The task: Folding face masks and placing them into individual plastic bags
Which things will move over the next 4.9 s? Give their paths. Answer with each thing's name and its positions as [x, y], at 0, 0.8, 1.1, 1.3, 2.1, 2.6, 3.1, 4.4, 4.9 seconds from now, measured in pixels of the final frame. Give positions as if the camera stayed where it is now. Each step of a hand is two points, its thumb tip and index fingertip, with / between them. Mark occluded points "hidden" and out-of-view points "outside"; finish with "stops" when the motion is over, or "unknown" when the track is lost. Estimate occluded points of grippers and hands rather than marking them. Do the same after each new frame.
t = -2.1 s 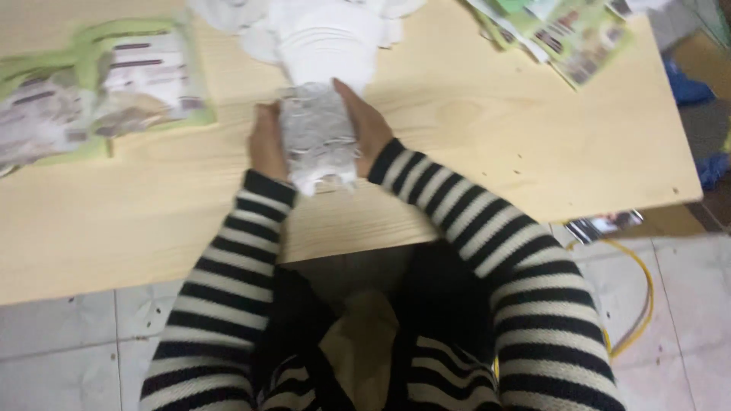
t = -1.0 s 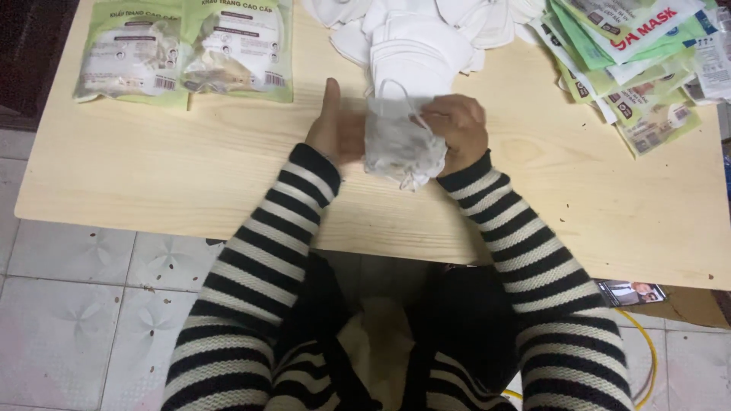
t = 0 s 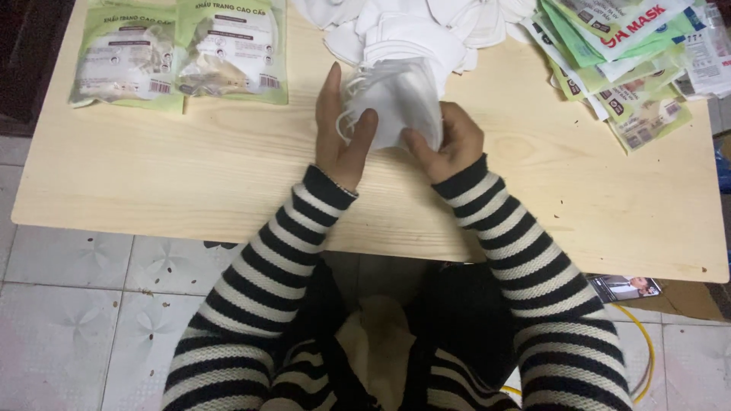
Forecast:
stack of folded white masks: [394, 103] [379, 173] [376, 171] stops
left hand: [371, 113]/[334, 70] [369, 101]/[391, 131] [367, 95]/[393, 126] [363, 95]/[387, 123] [367, 82]/[394, 116] [361, 88]/[391, 122] [359, 96]/[385, 128] [362, 92]/[371, 114] [367, 91]/[372, 115]
right hand: [408, 130]/[422, 116] [392, 174]/[391, 156] [393, 170]/[391, 152] [402, 158]/[416, 111] [406, 154]/[414, 108] [388, 166]/[386, 133] [385, 175]/[384, 151] [384, 171]/[385, 143] [388, 166]/[382, 138]

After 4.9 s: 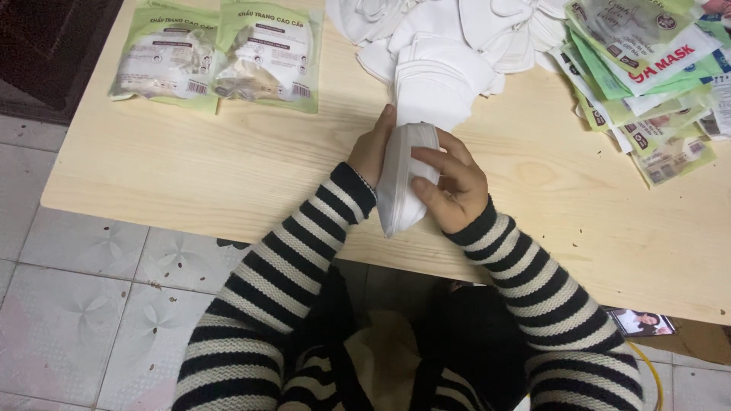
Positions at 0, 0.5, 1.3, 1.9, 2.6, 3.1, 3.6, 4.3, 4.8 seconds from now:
stack of folded white masks: [407, 177] [407, 177] [408, 176] [408, 177] [408, 176] [405, 179] [420, 141] [422, 149] [405, 105]
left hand: [403, 102]/[401, 125] [404, 101]/[404, 129] [402, 103]/[406, 129] [397, 103]/[401, 130] [401, 101]/[404, 134] [425, 142]/[403, 127] [417, 175]/[411, 151] [402, 167]/[398, 139] [397, 143]/[388, 123]
right hand: [418, 177]/[414, 149] [413, 177]/[414, 149] [427, 169]/[427, 136] [422, 172]/[425, 136] [418, 174]/[419, 142] [409, 181]/[413, 151] [438, 164]/[447, 143] [414, 166]/[421, 145] [504, 130]/[506, 115]

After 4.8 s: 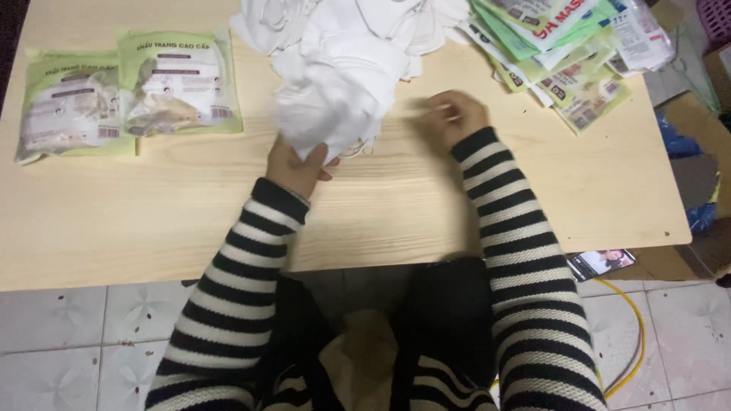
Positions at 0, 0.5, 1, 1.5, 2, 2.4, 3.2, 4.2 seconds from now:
stack of folded white masks: [323, 108] [296, 103] [292, 98] [280, 92] [254, 86] [272, 89] [397, 101] [394, 106]
light green plastic mask bag: [525, 8] [525, 8] outside [470, 38] [456, 59] [312, 223] [335, 225] [330, 219]
white 9A MASK bag: [560, 18] [560, 18] [547, 26] [521, 54] [491, 73] stops
left hand: [325, 147]/[312, 129] [311, 136]/[306, 124] [310, 126]/[302, 123] [300, 126]/[290, 118] [279, 117]/[270, 114] [295, 123]/[284, 124] [392, 195]/[388, 173] [369, 183]/[366, 171]
right hand: [431, 111]/[429, 96] [504, 80]/[525, 19] [514, 93]/[512, 66] [452, 101]/[460, 74] [453, 91]/[455, 89] [352, 109]/[334, 112] [398, 124]/[410, 98] [397, 123]/[403, 108]

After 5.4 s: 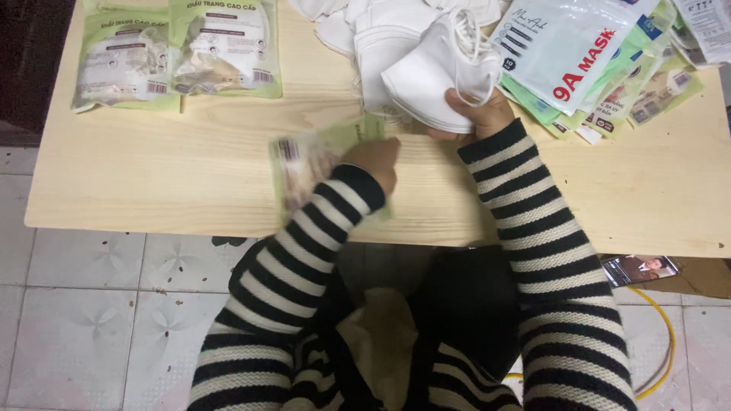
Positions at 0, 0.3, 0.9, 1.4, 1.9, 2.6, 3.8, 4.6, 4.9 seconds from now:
stack of folded white masks: [441, 75] [439, 76] [401, 103] [388, 126] [385, 125] [360, 132] [62, 58] [105, 69] [105, 69]
light green plastic mask bag: [329, 174] [320, 152] [329, 130] [308, 113] [337, 111] [372, 132] [68, 60] [109, 59] [109, 59]
white folded face mask: hidden hidden [391, 64] [391, 64] [391, 64] [391, 64] [391, 64] [391, 64] [386, 80]
left hand: [386, 170]/[391, 162] [338, 131]/[334, 94] [338, 119]/[340, 114] [352, 117]/[357, 108] [376, 128]/[376, 135] [438, 181]/[437, 175] [83, 133]/[60, 61] [344, 109]/[344, 84] [339, 89]/[339, 84]
right hand: [443, 96]/[445, 68] [439, 100]/[446, 68] [406, 126]/[410, 107] [396, 142]/[390, 137] [393, 132]/[396, 120] [411, 136]/[427, 154] [382, 139]/[375, 147] [414, 90]/[415, 76] [402, 94]/[414, 53]

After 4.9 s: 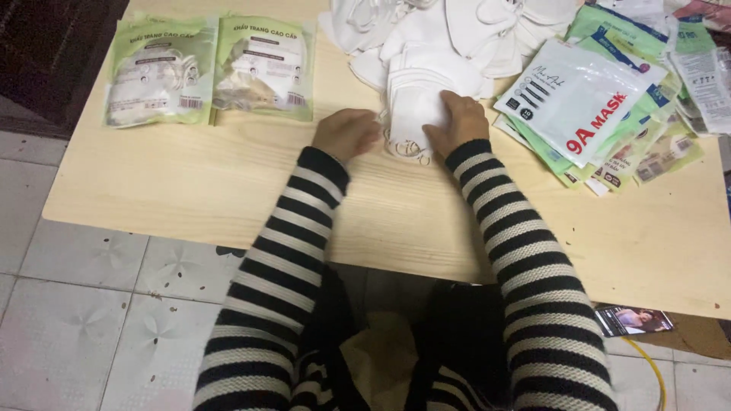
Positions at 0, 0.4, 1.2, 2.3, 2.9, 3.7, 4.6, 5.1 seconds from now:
white folded face mask: [418, 114] [414, 136] [385, 153] [382, 151] [384, 156] [390, 71] [392, 100] [391, 125]
fanned stack of white masks: [427, 87] [427, 87] [427, 87] [421, 90] [411, 108] [423, 121] stops
bunch of white masks: [491, 25] [491, 25] [491, 25] [491, 25] [491, 25] [483, 9] [500, 22] [494, 48]
left hand: [373, 118]/[373, 113] [390, 131]/[367, 102] [365, 127]/[378, 120] [365, 126]/[372, 133] [370, 133]/[376, 139] [368, 48]/[372, 47] [371, 71]/[365, 73] [373, 97]/[368, 98]
right hand: [428, 128]/[443, 92] [429, 138]/[440, 134] [419, 121]/[440, 83] [419, 118]/[440, 74] [389, 93]/[418, 56] [475, 35]/[503, 47] [489, 83]/[486, 82] [484, 92]/[493, 81]

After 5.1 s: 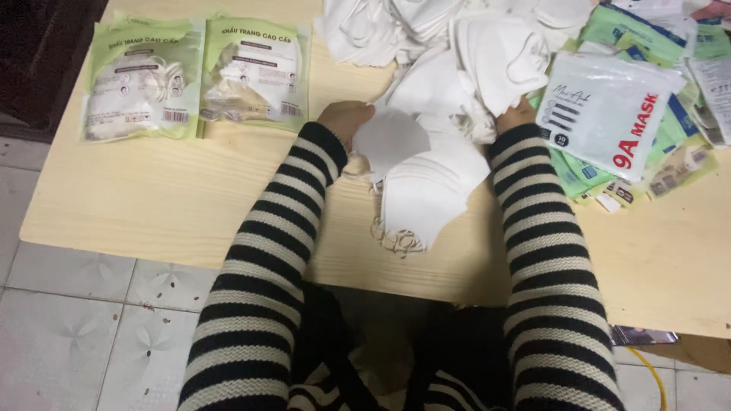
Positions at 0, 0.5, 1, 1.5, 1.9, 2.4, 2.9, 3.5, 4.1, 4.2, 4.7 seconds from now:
white folded face mask: [389, 137] [341, 133] [352, 131] [396, 195] [357, 140] [360, 142] [363, 144] [389, 177] [404, 207] [404, 207] [395, 171]
white folded face mask: [419, 209] [419, 209] [419, 209] [419, 209] [419, 209] [419, 209] [416, 200] [430, 256] [426, 261] [426, 261] [417, 221]
bunch of white masks: [503, 59] [507, 83] stops
left hand: [371, 106]/[365, 105] [299, 101]/[305, 108] [301, 102]/[309, 103] [378, 164]/[387, 153] [324, 131]/[336, 115] [329, 138]/[341, 117] [324, 134]/[336, 115] [365, 160]/[382, 145] [397, 172]/[418, 163] [397, 173]/[416, 163] [369, 160]/[380, 137]
right hand: [490, 102]/[499, 89] [512, 133]/[528, 117] [426, 188]/[459, 117] [458, 159]/[464, 142] [411, 190]/[417, 158] [445, 163]/[452, 148] [417, 186]/[424, 172] [428, 207]/[438, 175] [419, 196]/[429, 180] [416, 196]/[427, 180] [437, 158]/[440, 156]

